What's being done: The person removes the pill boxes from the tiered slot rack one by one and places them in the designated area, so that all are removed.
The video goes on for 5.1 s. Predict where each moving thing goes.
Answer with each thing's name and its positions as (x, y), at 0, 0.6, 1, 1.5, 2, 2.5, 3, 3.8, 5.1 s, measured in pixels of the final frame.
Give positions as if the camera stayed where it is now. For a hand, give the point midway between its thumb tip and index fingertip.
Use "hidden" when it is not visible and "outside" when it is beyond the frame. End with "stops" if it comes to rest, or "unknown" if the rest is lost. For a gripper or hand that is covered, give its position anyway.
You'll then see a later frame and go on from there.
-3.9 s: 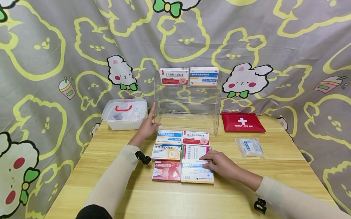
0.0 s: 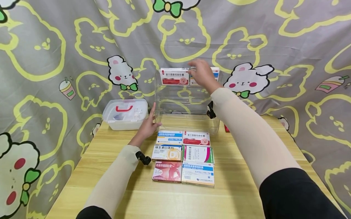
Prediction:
red and white pill box: (175, 76) (175, 77) (175, 76) (176, 75) (176, 72) (176, 69) (176, 66) (180, 64) (187, 124)
right hand: (188, 66) (185, 68) (185, 69) (187, 68) (187, 67) (188, 64) (189, 61) (194, 58) (201, 118)

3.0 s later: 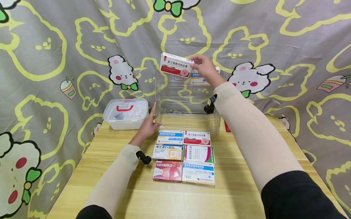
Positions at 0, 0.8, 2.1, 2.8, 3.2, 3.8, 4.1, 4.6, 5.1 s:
red and white pill box: (177, 65) (181, 63) (188, 123) (178, 167) (174, 177) (171, 184) (170, 185) (166, 188) (165, 191)
right hand: (190, 61) (195, 57) (202, 118) (191, 158) (187, 169) (183, 178) (181, 179) (178, 182) (178, 186)

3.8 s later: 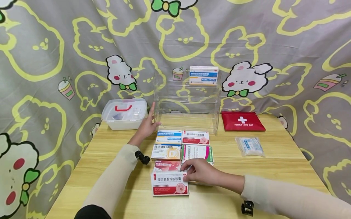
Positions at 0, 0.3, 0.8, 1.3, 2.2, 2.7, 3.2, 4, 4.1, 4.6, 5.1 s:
red and white pill box: (170, 184) (168, 184) (165, 188) (164, 191) stops
right hand: (182, 178) (180, 178) (177, 181) (177, 185) (175, 185) (175, 184) (176, 182) (194, 133) (196, 126) (206, 99) (217, 73)

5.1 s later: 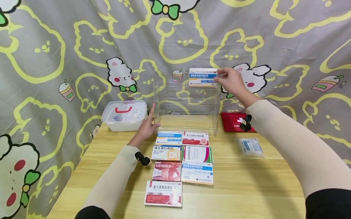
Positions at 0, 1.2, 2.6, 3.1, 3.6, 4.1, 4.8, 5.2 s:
blue and white pill box: (203, 77) (202, 77) (202, 63) (199, 82) (196, 103) (197, 127) (197, 160) (200, 176)
right hand: (216, 74) (216, 68) (218, 55) (215, 73) (210, 95) (211, 119) (209, 150) (211, 166)

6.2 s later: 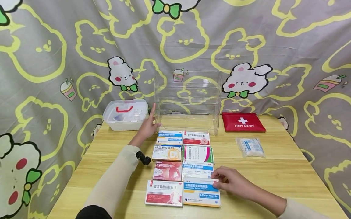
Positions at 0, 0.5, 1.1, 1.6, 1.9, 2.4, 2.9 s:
blue and white pill box: (202, 192) (201, 195) (200, 197) stops

